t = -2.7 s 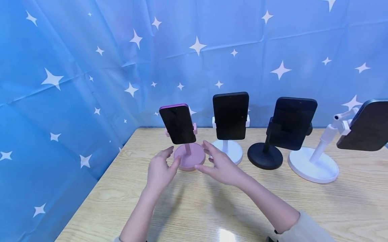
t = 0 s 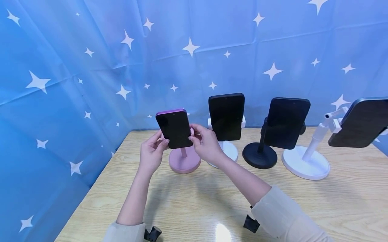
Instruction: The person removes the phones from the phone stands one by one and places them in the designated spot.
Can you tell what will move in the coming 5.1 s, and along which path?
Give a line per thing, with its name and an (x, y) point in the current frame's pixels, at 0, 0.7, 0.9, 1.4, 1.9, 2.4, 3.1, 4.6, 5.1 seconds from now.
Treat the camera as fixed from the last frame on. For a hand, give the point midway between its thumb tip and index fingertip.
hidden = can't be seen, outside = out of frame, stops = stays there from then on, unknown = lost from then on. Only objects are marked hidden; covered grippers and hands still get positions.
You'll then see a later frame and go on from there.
pink phone stand: (184, 154) (185, 161) (189, 165) (205, 175) (229, 186) (241, 195) (246, 203) (239, 206) (238, 204)
purple-edged smartphone: (175, 129) (178, 136) (182, 139) (200, 146) (233, 155) (256, 165) (261, 177) (255, 176) (251, 172)
left hand: (172, 135) (174, 141) (177, 144) (193, 154) unknown
right hand: (193, 132) (197, 139) (201, 142) (221, 153) (254, 164) (274, 176) (285, 186) (254, 174) (249, 167)

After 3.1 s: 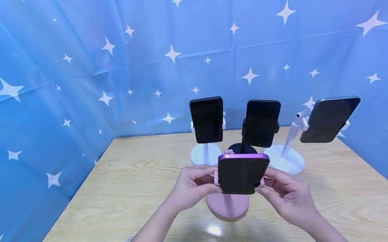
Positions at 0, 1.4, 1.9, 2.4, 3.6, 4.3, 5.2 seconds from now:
pink phone stand: (228, 199) (221, 203) (220, 201) (220, 200) stops
purple-edged smartphone: (241, 174) (236, 174) (233, 170) (233, 171) (232, 169) (238, 175) (241, 188)
left hand: (228, 181) (235, 169) (235, 171) (233, 174) (230, 182) (235, 184) (234, 181)
right hand: (261, 180) (235, 172) (231, 166) (232, 165) (230, 163) (235, 170) (245, 180)

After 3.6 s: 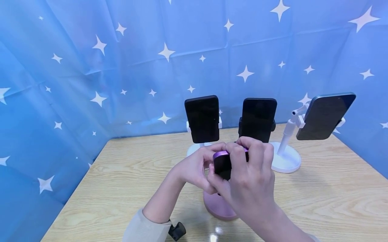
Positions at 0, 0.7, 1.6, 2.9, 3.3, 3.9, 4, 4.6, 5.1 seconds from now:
pink phone stand: (218, 201) (218, 201) (219, 199) (227, 190) (225, 191) (203, 187) (198, 186) (175, 177) (169, 166)
purple-edged smartphone: (229, 169) (235, 174) (239, 187) hidden (285, 198) (274, 201) (274, 201) (270, 205) (269, 207)
left hand: (227, 183) (232, 185) (231, 181) (240, 179) (236, 178) (210, 172) (204, 170) (178, 158) (171, 144)
right hand: (227, 163) (232, 169) (242, 180) unknown

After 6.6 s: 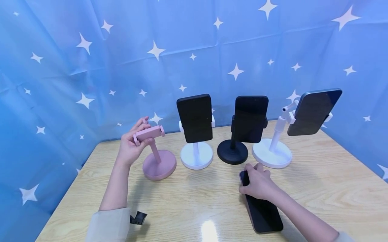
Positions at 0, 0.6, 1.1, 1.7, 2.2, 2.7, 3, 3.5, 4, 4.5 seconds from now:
right hand: (248, 180) (249, 183) (248, 185) (248, 185) (247, 185) (247, 186) (246, 186) (245, 185) (228, 168) (222, 155)

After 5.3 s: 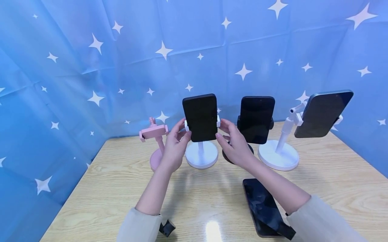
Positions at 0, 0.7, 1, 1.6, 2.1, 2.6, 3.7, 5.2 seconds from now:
small white phone stand: (201, 148) (201, 148) (201, 148) (201, 150) (199, 153) (203, 164) (214, 187) (214, 189)
black smartphone: (201, 118) (201, 118) (201, 118) (201, 121) (199, 123) (207, 132) (221, 155) (223, 158)
left hand: (193, 125) (194, 123) (195, 123) (193, 124) (191, 126) (195, 138) (209, 161) (210, 164)
right hand: (223, 127) (221, 117) (221, 118) (220, 123) (219, 126) (228, 137) (243, 161) (243, 160)

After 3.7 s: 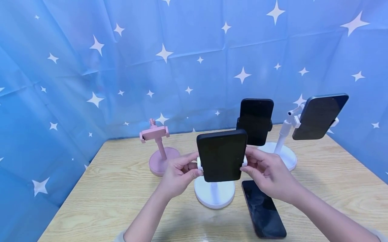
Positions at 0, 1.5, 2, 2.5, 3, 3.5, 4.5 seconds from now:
black smartphone: (222, 156) (224, 158) (224, 158) (219, 157) (217, 155) (213, 154) (213, 154)
left hand: (209, 162) (210, 164) (211, 160) (219, 161) (218, 162) (214, 166) (216, 167)
right hand: (243, 161) (244, 161) (235, 153) (209, 147) (209, 147) (212, 143) (212, 145)

